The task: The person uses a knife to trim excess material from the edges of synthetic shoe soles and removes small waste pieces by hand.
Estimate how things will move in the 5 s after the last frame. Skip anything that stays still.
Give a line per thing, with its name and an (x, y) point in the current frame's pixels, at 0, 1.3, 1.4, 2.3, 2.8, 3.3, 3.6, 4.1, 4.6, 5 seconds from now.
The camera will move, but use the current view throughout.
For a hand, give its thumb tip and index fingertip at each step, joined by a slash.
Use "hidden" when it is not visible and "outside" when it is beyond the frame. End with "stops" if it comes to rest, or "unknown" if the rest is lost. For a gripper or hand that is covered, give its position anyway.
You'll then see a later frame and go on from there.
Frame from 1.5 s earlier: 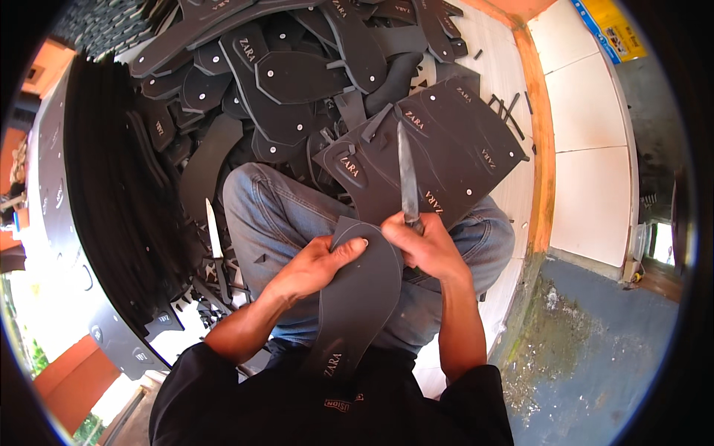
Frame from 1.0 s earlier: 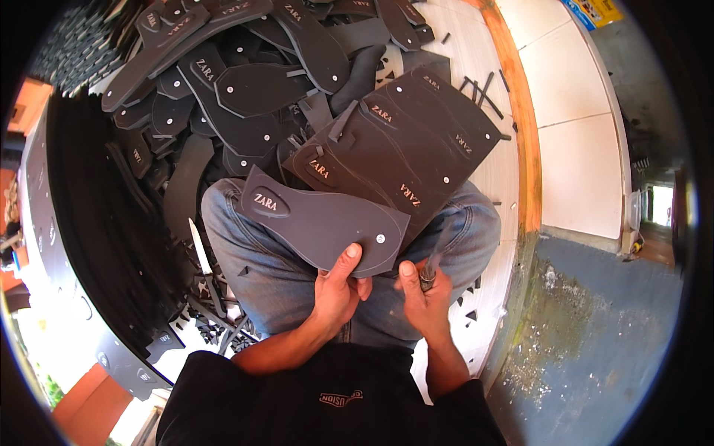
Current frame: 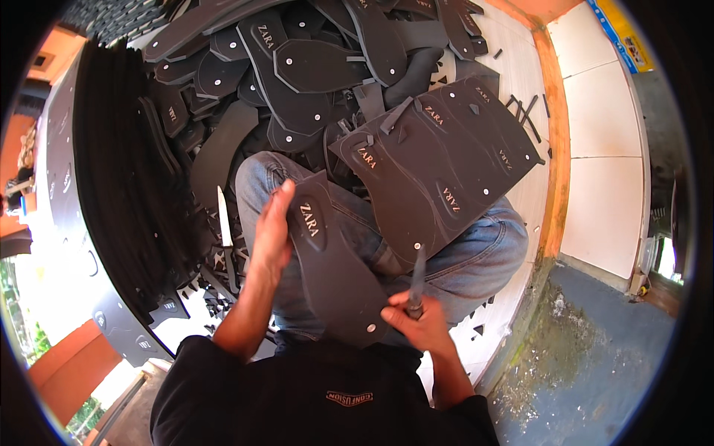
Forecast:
black ZARA shoe sole: (335, 265) (363, 137) (363, 210) (360, 170) (213, 2) stops
black sheet of embossed soles: (437, 162) (437, 162) (437, 162) (437, 162) (447, 164) (422, 193) (415, 197) (409, 199) (404, 200) (414, 194)
knife with worn steel blade: (417, 284) (484, 256) (460, 281) (452, 248) (472, 267) (411, 303) (408, 300) (395, 268) hidden hidden
left hand: (294, 188)/(310, 195) (344, 209)/(346, 199) (393, 240)/(394, 227) (392, 238)/(383, 217) (390, 225)/(388, 229) (369, 251)/(370, 254) (365, 261)/(367, 263) (363, 269)/(363, 268) (354, 270)/(358, 273) (353, 268)/(360, 273)
right hand: (388, 308)/(392, 306) (454, 262)/(455, 282) (444, 276)/(448, 295) (435, 261)/(439, 274) (444, 281)/(445, 289) (407, 321)/(405, 316) (405, 318)/(403, 316) (390, 287)/(394, 281) (386, 262)/(390, 242) (367, 231)/(374, 212)

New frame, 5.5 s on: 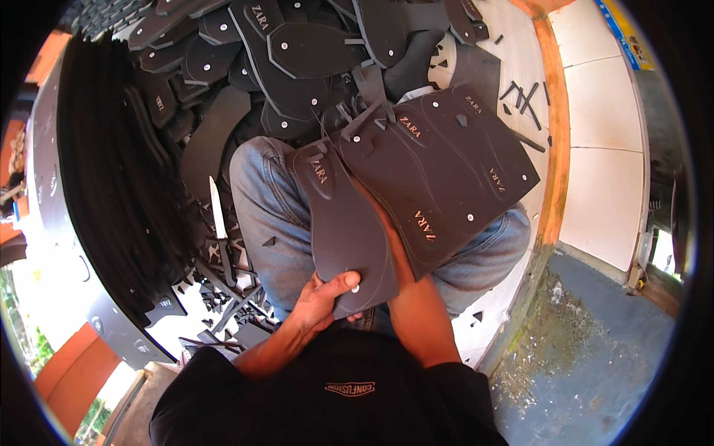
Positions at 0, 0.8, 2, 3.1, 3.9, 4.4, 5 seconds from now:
black ZARA shoe sole: (344, 229) (356, 205) (337, 217) (377, 196) (334, 284) (357, 305) (382, 200)
knife with worn steel blade: hidden (485, 249) (484, 188) (434, 253) (410, 267) (418, 240) (526, 223)
left hand: (357, 282)/(362, 283) (236, 200)/(274, 177) (292, 170)/(295, 163) (414, 237)/(408, 227) (343, 203)/(351, 204) (398, 255)/(398, 248) (423, 237)/(424, 233)
right hand: (345, 180)/(353, 166) (446, 253)/(444, 259) (454, 206)/(453, 220) (430, 267)/(435, 275) (394, 275)/(404, 287) (405, 237)/(416, 250) (472, 217)/(465, 222)

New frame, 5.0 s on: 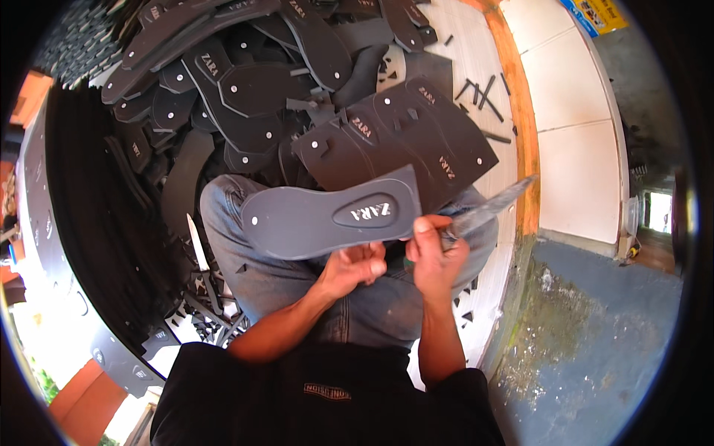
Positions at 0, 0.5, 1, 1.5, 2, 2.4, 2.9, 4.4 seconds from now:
black ZARA shoe sole: (329, 217) (318, 202) (313, 228) (319, 232) (296, 174) (222, 48) stops
knife with worn steel blade: (480, 214) (405, 242) (397, 212) (405, 267) (412, 238) (406, 238) (354, 247) (357, 220)
shiny knife with black handle: (200, 256) (200, 256) (200, 256) (200, 256) (200, 256) (200, 256) (199, 256) (264, 222)
left hand: (375, 246)/(379, 242) (364, 193)/(373, 206) (362, 246)/(367, 249) (358, 259)/(361, 262) (339, 237)/(340, 209) (177, 238)/(179, 235) (207, 284)/(199, 280) (270, 238)/(263, 225)
right hand: (421, 219)/(416, 224) (395, 253)/(406, 270) (392, 230)/(398, 237) (405, 284)/(414, 298) (397, 257)/(403, 267) (392, 255)/(400, 262) (344, 257)/(357, 246) (359, 232)/(354, 248)

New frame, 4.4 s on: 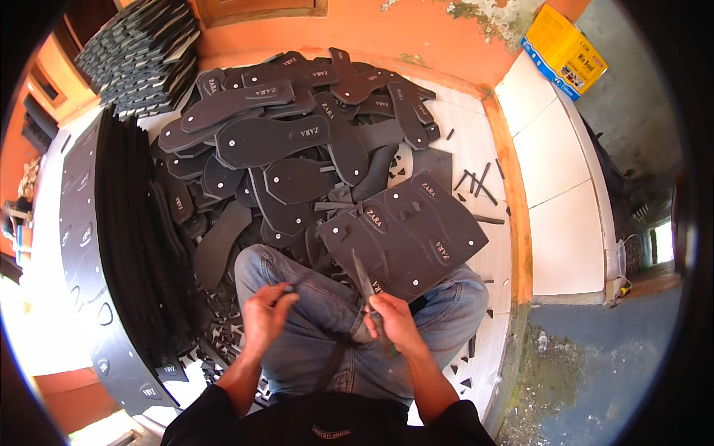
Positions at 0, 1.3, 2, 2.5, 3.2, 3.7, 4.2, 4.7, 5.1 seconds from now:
black sheet of embossed soles: (404, 234) (404, 234) (404, 234) (404, 234) (405, 242) (385, 264) (376, 281) (369, 279) (364, 276)
knife with worn steel blade: (367, 292) (345, 288) (354, 283) (403, 274) (460, 316) (465, 325) (399, 359) (391, 368) (387, 364)
shiny knife with black handle: (292, 287) (348, 278) (298, 279) (206, 291) (211, 305) stops
left hand: (294, 301)/(289, 290) (321, 303)/(315, 290) (285, 307)/(279, 304) (210, 315)/(203, 314) (378, 287)/(378, 284) (361, 295)/(363, 286) (342, 314)/(348, 315) stops
right hand: (368, 301)/(363, 314) (359, 299)/(354, 311) (360, 300)/(359, 310) (404, 293)/(396, 300) (433, 331)/(438, 328) (434, 336)/(435, 331) (392, 378)/(396, 370) (391, 382)/(391, 377) (386, 378)/(386, 375)

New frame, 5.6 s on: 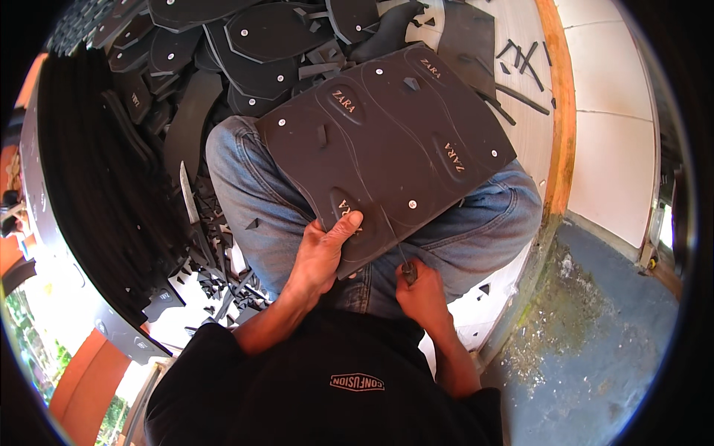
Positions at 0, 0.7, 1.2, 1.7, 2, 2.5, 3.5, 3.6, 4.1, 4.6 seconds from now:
black ZARA shoe sole: hidden hidden hidden (327, 191) (321, 192) (316, 225) (358, 286) (354, 272) (361, 157) (348, 178)
black sheet of embossed soles: (383, 151) (388, 149) (391, 150) (397, 149) (409, 145) (432, 110) stops
knife with worn steel blade: (399, 248) hidden hidden hidden hidden (387, 137) (399, 194) (428, 135) (492, 187) (429, 221)
left hand: (357, 212)/(359, 219) (368, 210)/(371, 222) (375, 209)/(377, 227) (359, 218)/(366, 235) (350, 228)/(358, 238) (318, 291)/(323, 285) (369, 228)/(375, 222) (373, 222)/(382, 216) (401, 201)/(409, 199) (378, 217)/(379, 216)
right hand: (401, 276)/(403, 273) (387, 245)/(389, 233) (367, 220)/(375, 200) (375, 196)/(382, 176) (362, 165)/(367, 148) (342, 171)/(341, 171) (395, 199)/(406, 205) (396, 180)/(404, 192) (441, 203)/(440, 220) (426, 233)/(435, 249)

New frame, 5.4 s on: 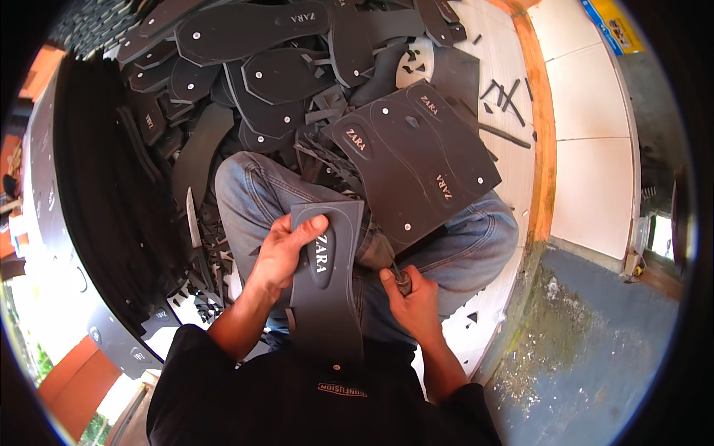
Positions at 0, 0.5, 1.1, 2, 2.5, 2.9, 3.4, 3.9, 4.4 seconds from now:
black ZARA shoe sole: (327, 284) (339, 298) (364, 308) (347, 185) (351, 175) (346, 206) (348, 216) (339, 218) outside
knife with worn steel blade: (397, 272) (391, 249) (410, 227) (442, 235) (426, 234) (421, 196) (424, 277) (423, 217) (467, 249)
left hand: (320, 213)/(330, 214) (352, 247)/(360, 241) (392, 262)/(396, 254) (404, 183)/(406, 202) (406, 174)/(406, 190) (393, 228)/(393, 231) (392, 253)/(395, 252) (393, 275)/(390, 250) (358, 195)/(354, 195)
right hand: (383, 276)/(396, 285) (383, 257)/(394, 260) (399, 235)/(413, 236) (428, 236)/(435, 256) (420, 245)/(427, 263) (416, 214)/(422, 228) (420, 285)/(426, 299) (410, 241)/(414, 252) (438, 256)/(437, 275)

